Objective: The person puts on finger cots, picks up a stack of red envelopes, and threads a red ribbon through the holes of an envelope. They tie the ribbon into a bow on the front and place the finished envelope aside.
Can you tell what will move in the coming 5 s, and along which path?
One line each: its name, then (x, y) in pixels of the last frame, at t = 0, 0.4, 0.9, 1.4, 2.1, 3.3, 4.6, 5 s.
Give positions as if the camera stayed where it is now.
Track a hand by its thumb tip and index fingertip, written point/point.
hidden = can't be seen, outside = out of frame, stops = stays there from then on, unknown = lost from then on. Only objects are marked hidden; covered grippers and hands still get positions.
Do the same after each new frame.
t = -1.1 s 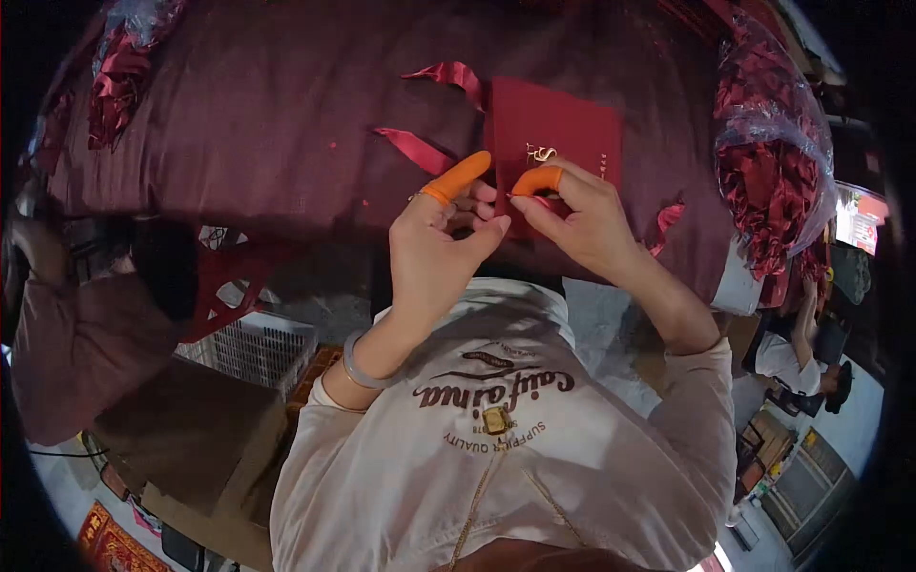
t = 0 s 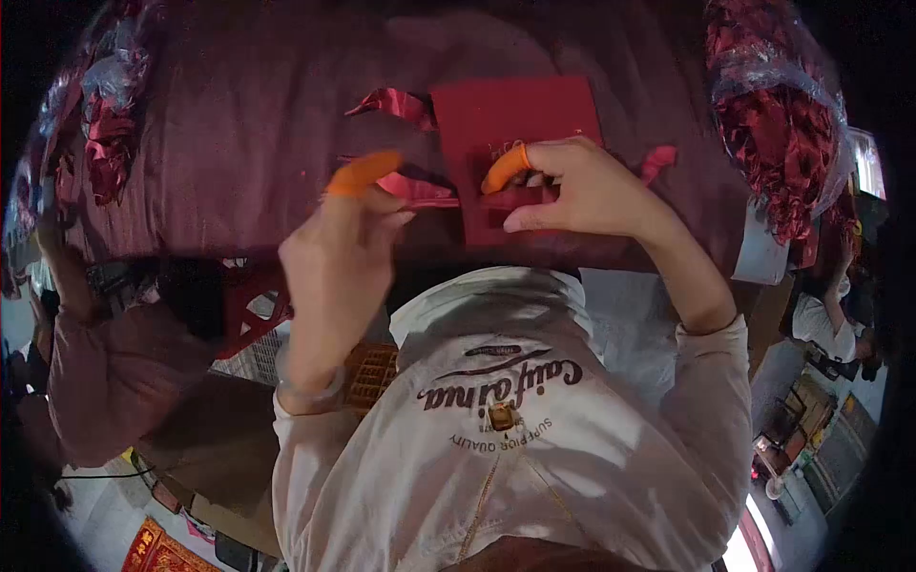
red envelope with gold logo: (518, 154) (517, 159) (524, 165) (513, 174) (509, 190) (501, 197) (521, 207) (518, 207)
red satin ribbon: (508, 199) (511, 198) (568, 185) (520, 211) (509, 224) (487, 153) (428, 173) (454, 201)
left hand: (405, 215)/(392, 179) (332, 234)/(296, 207) (476, 186)/(429, 128) (467, 187)/(420, 130) (459, 195)/(421, 135) (457, 204)/(412, 144) (321, 199)/(308, 148) (361, 251)/(340, 238)
right hand: (513, 224)/(497, 180) (513, 226)/(489, 176) (647, 180)/(645, 148) (636, 118)/(610, 90) (496, 156)/(493, 137) (465, 151)/(459, 128) (491, 164)/(474, 142) (496, 150)/(465, 121)

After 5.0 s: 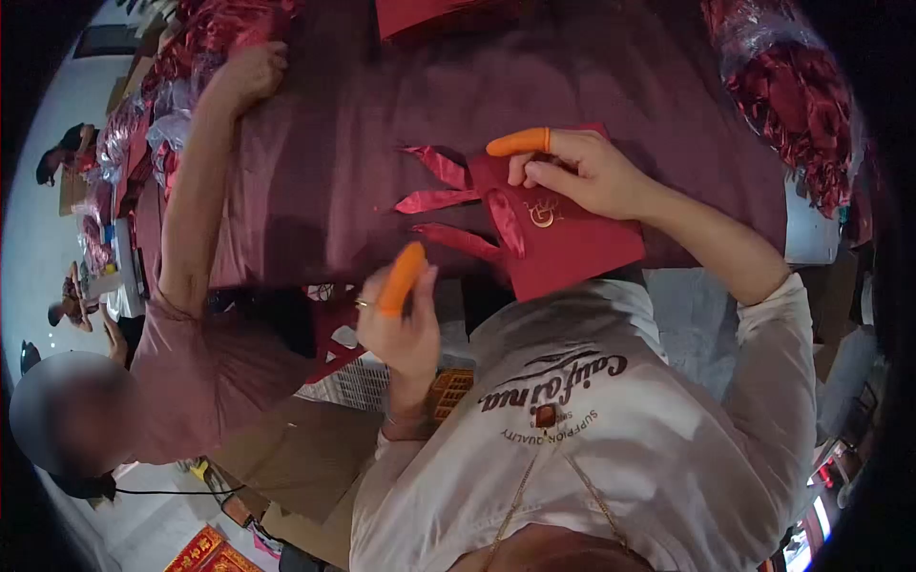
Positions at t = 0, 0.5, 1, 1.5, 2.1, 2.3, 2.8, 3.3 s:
red envelope with gold logo: (558, 217) (559, 230) outside outside outside outside outside outside
red satin ribbon: (502, 219) (588, 57) outside outside outside outside outside outside
stack of red envelopes: (444, 11) (444, 11) outside (492, 52) (511, 52) stops
left hand: (429, 269)/(410, 258) (443, 224)/(446, 184) outside (523, 2)/outside (523, 4)/outside stops
right hand: (531, 170)/(501, 150) (630, 281)/(582, 153) (765, 33)/(755, 15) outside outside outside outside outside

